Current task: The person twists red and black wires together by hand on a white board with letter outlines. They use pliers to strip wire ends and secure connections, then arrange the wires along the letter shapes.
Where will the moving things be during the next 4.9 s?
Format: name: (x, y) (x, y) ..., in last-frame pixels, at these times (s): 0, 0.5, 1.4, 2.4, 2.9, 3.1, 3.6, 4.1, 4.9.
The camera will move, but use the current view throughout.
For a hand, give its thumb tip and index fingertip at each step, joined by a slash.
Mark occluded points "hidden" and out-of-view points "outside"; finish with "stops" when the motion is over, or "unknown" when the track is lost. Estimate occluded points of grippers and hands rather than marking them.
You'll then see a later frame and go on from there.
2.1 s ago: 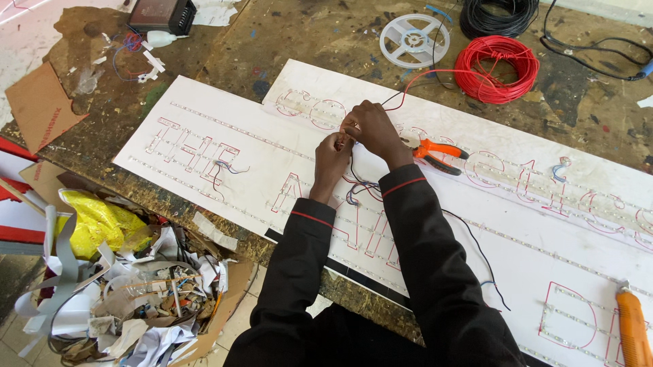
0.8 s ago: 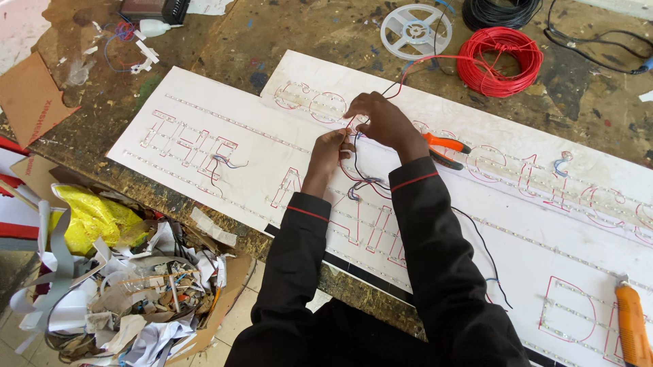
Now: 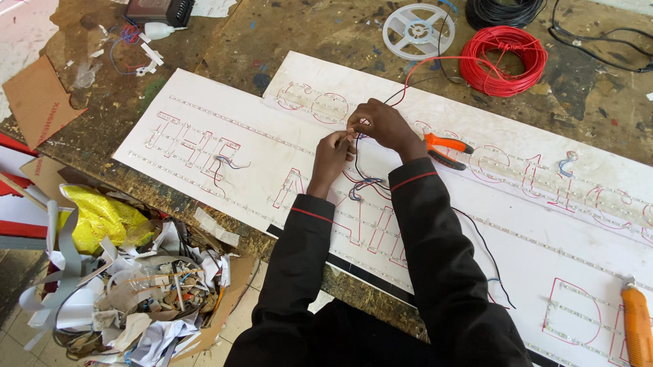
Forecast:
red and black wire pair: (355, 133) (352, 133) (354, 129) (348, 132) (345, 134) (350, 131) (352, 129) (348, 131) (367, 101)
left hand: (350, 135)/(356, 137) (352, 141)/(346, 143) (349, 135)/(352, 134) (344, 138)/(348, 128) (346, 138)/(346, 130) (347, 136)/(346, 128) (350, 129)/(350, 128) (343, 128)/(349, 136) (329, 127)/(330, 117)
right hand: (349, 129)/(350, 128) (343, 134)/(348, 127) (355, 117)/(348, 112) (338, 133)/(350, 135) (348, 130)/(346, 137) (362, 145)/(350, 135) (370, 146)/(353, 134) (356, 169)/(345, 143) (361, 109)/(357, 109)

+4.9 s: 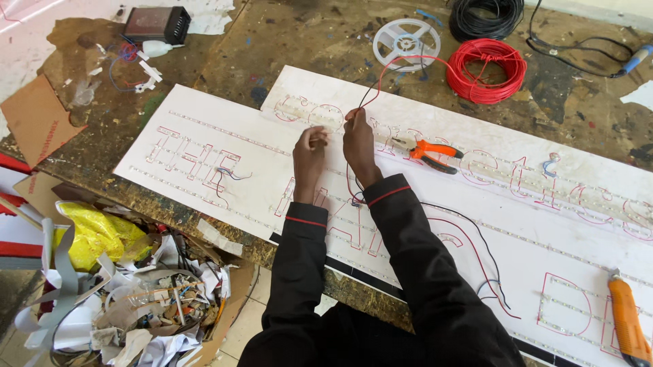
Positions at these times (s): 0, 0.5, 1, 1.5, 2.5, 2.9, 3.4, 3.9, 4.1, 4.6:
red and black wire pair: (357, 112) (394, 85) (256, 141) (258, 121) (257, 108) (234, 119) (274, 134) (277, 134) (259, 142) (286, 109)
left hand: (322, 137)/(323, 128) (423, 96)/(382, 85) (247, 109)/(242, 128) (245, 95)/(247, 124) (232, 57)/(231, 55) (240, 118)/(217, 136) (273, 144)/(252, 161) (225, 112)/(226, 100) (353, 77)/(303, 20) (430, 38)/(405, 47)
right hand: (351, 119)/(348, 119) (329, 144)/(340, 150) (312, 149)/(310, 147) (281, 151)/(296, 142) (298, 138)/(311, 148) (309, 113)/(301, 110) (331, 51)/(315, 48) (307, 80)/(299, 84) (310, 85)/(309, 68) (415, 68)/(451, 51)

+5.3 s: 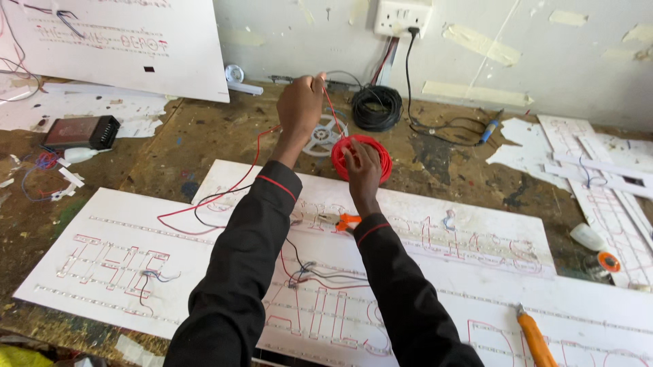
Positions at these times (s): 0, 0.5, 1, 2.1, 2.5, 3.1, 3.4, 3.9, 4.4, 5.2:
red and black wire pair: (230, 191) (234, 183) (125, 198) (210, 251) (197, 232) (209, 233) (214, 233) (211, 231) (207, 231) (198, 235)
left hand: (321, 79)/(320, 103) (335, 67)/(329, 86) (53, 68)/(43, 81) (207, 252)/(204, 254) (190, 234)/(194, 237) (204, 230)/(209, 227) (201, 231)/(209, 228) (203, 226)/(209, 224) (199, 233)/(204, 225) (198, 234)/(196, 229)
right hand: (341, 152)/(348, 146) (342, 163)/(350, 170) (338, 175)/(342, 159) (256, 237)/(252, 235) (258, 237)/(252, 236) (267, 251)/(253, 236) (249, 238)/(251, 226) (238, 249)/(251, 220) (236, 260)/(253, 226) (238, 261)/(253, 228)

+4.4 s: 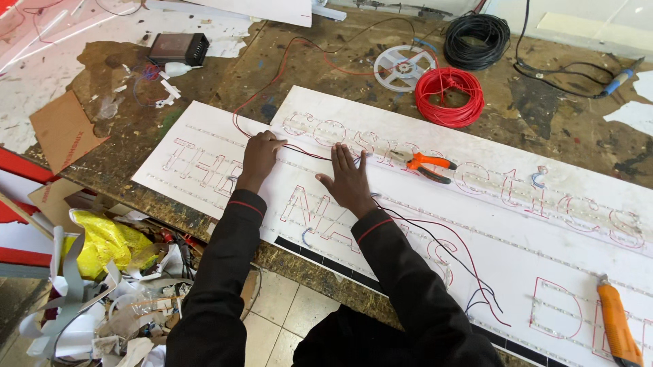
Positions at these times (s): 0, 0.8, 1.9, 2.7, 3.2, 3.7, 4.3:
red and black wire pair: (289, 147) (280, 150) (278, 160) (284, 163) (282, 169) (282, 164) (272, 165)
left hand: (280, 149)/(285, 142) (278, 151)/(277, 147) (271, 175)/(272, 170) (278, 179)/(282, 171) (278, 181)/(280, 173) (283, 176)/(279, 166) (270, 178)/(264, 167)
right hand: (314, 176)/(332, 147) (316, 178)/(331, 150) (317, 175)/(333, 149) (318, 177)/(334, 150) (319, 177)/(334, 152) (320, 177)/(333, 152) (334, 168)/(328, 161)

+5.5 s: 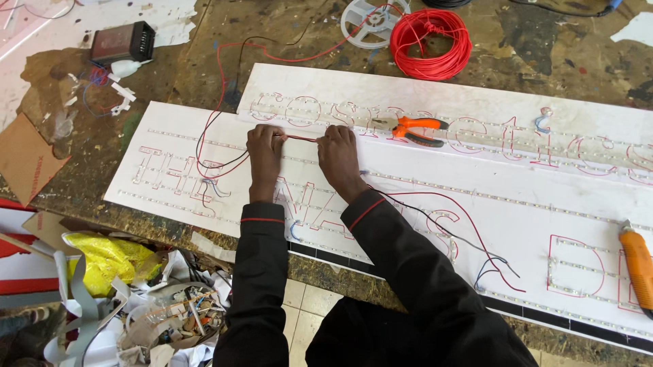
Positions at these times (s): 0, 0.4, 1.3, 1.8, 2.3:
red and black wire pair: (291, 137) (290, 138) (269, 140) (272, 143) (268, 147)
left hand: (286, 134)/(281, 134) (285, 136)/(280, 137) (258, 146)/(261, 135) (263, 148)/(266, 141) (266, 150)/(262, 146)
right hand: (319, 146)/(318, 142) (314, 157)/(318, 149) (301, 156)/(314, 143) (301, 155)/(307, 134) (291, 157)/(305, 136)

